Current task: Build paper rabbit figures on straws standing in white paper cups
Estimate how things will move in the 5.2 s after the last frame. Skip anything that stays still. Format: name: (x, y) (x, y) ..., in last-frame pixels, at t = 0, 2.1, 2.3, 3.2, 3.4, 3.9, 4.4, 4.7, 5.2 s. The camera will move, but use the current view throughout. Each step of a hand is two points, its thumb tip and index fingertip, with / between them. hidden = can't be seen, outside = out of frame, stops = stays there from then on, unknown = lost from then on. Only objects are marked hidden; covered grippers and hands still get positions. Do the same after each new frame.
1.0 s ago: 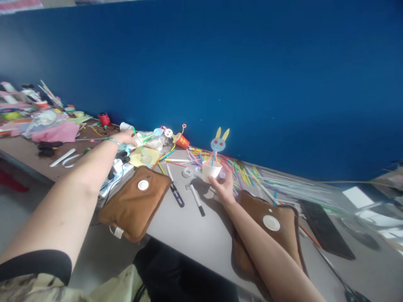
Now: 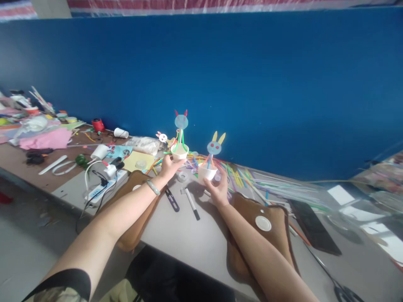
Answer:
red-eared blue paper rabbit on green straws in white cup: (180, 146) (186, 155) stops
left hand: (187, 159)/(181, 158) (194, 170)/(183, 161) stops

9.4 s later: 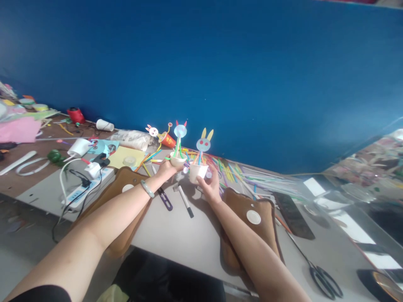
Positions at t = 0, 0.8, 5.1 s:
yellow-eared paper rabbit in white cup: (199, 165) (198, 166) (77, 159)
right hand: (198, 175)/(207, 163) (198, 175)/(206, 163) (148, 151)/(145, 145)

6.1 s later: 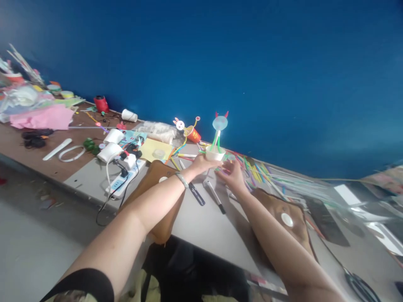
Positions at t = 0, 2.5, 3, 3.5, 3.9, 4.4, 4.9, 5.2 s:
yellow-eared paper rabbit in white cup: (113, 151) (113, 151) (113, 151) (113, 151) (113, 151) (109, 140) (77, 112) (79, 114)
red-eared blue paper rabbit on green straws in white cup: (215, 149) (240, 157) stops
red paper figure on purple straws in white cup: (115, 136) hidden (98, 111) (104, 122) (107, 132) stops
right hand: (214, 170)/(226, 157) (225, 167)/(228, 167) stops

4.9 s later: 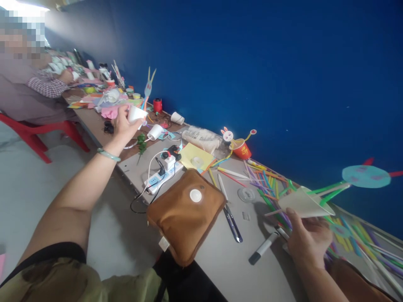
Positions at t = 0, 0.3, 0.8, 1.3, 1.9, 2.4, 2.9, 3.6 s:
yellow-eared paper rabbit in white cup: (140, 111) (141, 112) (150, 127) (157, 137) hidden hidden hidden (158, 146)
left hand: (142, 122)/(129, 106) (143, 123)/(130, 108) (150, 136)/(141, 119) (156, 146)/(149, 133) (189, 148)/(192, 145) (191, 165)/(199, 164) (182, 126)/(187, 122) (165, 150)/(168, 151)

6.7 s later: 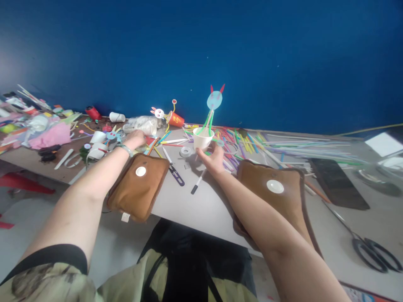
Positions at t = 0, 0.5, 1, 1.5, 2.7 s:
red-eared blue paper rabbit on green straws in white cup: (205, 132) (204, 132) (204, 132) (204, 132) (191, 136)
left hand: (150, 145)/(148, 140) (143, 145)/(146, 140) (151, 138)/(152, 138) (159, 141)/(155, 140) (192, 154)/(190, 146)
right hand: (195, 148)/(202, 144) (196, 148)/(202, 145) (195, 148)/(202, 142) (195, 148)/(201, 146) (183, 157)/(191, 141)

